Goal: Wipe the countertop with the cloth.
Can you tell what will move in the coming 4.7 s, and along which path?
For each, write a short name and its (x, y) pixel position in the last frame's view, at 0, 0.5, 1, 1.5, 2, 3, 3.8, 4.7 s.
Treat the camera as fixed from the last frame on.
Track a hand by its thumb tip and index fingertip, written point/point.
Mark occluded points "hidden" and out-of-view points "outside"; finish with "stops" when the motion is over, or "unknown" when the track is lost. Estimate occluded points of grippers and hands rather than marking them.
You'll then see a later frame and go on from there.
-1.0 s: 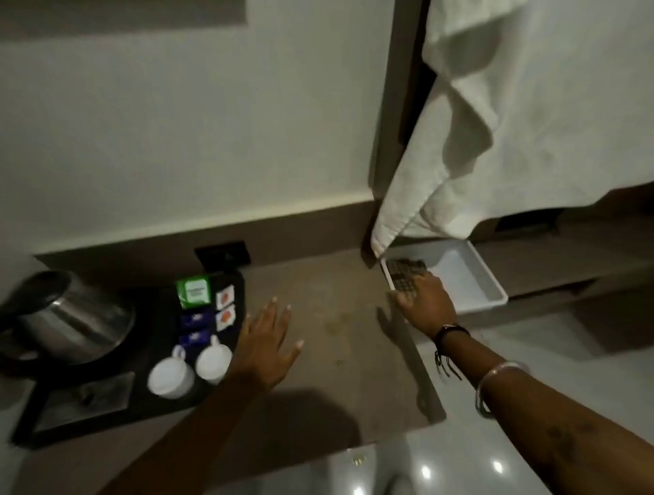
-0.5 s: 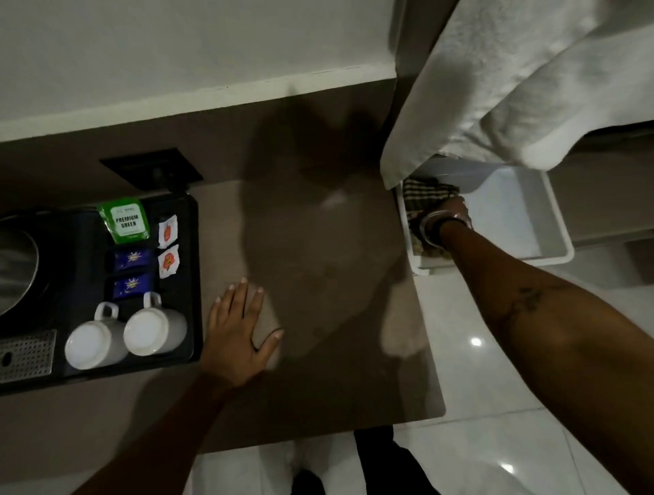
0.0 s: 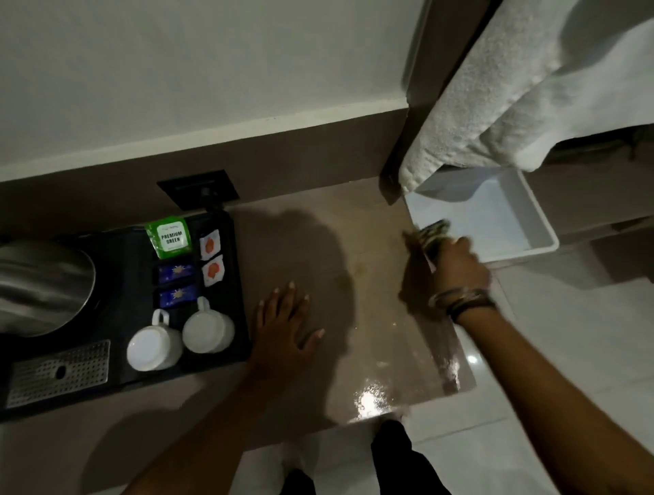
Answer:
checkered cloth: (432, 240) (381, 307) (389, 266) (388, 284) (395, 304) (289, 284) (406, 301) (314, 303)
left hand: (320, 332)/(307, 299) (294, 411)/(301, 368) stops
right hand: (428, 274)/(441, 249) (339, 322)/(377, 287) (358, 272)/(384, 244) (369, 293)/(377, 262) (377, 319)/(386, 289) (268, 312)/(267, 284) (379, 303)/(396, 278) (302, 338)/(311, 295)

